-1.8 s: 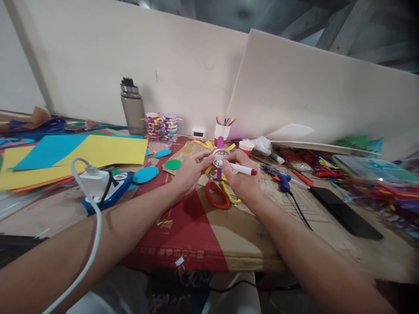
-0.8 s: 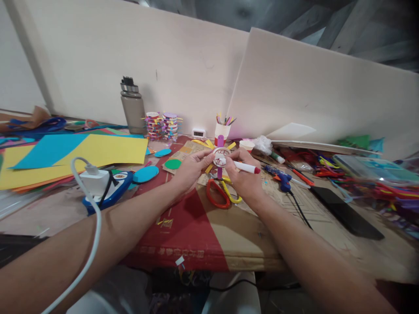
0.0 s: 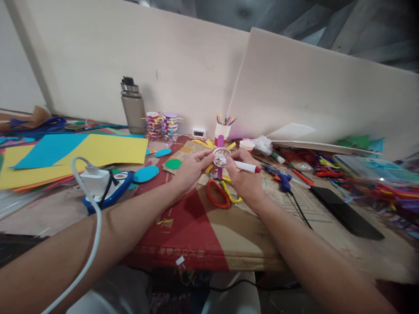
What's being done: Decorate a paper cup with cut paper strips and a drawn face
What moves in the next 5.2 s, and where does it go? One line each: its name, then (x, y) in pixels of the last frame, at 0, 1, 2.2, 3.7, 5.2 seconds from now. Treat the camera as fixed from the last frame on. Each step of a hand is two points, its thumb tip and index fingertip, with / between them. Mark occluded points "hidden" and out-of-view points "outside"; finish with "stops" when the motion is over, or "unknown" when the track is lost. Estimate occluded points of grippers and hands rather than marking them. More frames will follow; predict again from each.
white marker with red end: (244, 166) (246, 166) (242, 166) (246, 165) (243, 157)
left hand: (220, 156)/(223, 153) (220, 156)/(224, 151) (220, 157)/(224, 151) (221, 157)/(225, 150) (213, 152)/(209, 149)
right hand: (228, 160)/(229, 164) (229, 158)/(230, 164) (225, 159)/(225, 162) (230, 157)/(230, 162) (233, 148)/(233, 145)

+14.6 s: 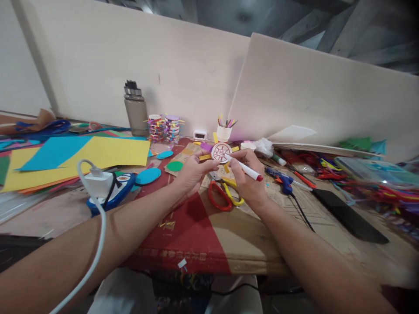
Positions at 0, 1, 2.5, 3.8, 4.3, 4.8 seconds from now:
white marker with red end: (246, 168) (247, 156) (248, 160) (247, 162) (247, 162) (252, 161)
left hand: (223, 162)/(217, 152) (222, 162)/(217, 153) (216, 154)/(211, 155) (220, 158)/(216, 158) (222, 159)/(217, 160) (218, 156)/(214, 156)
right hand: (232, 160)/(231, 161) (228, 155)/(234, 152) (237, 150)/(233, 154) (234, 153)/(232, 155) (233, 154)/(230, 156) (238, 152)/(235, 154)

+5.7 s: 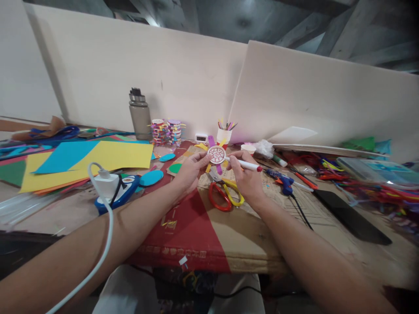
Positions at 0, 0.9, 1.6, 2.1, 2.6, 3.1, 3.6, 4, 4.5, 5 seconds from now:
right hand: (231, 156)/(229, 161) (232, 156)/(231, 157) (234, 155)/(233, 151) (223, 162)/(227, 153) (229, 159)/(227, 157) (224, 163)/(224, 163) stops

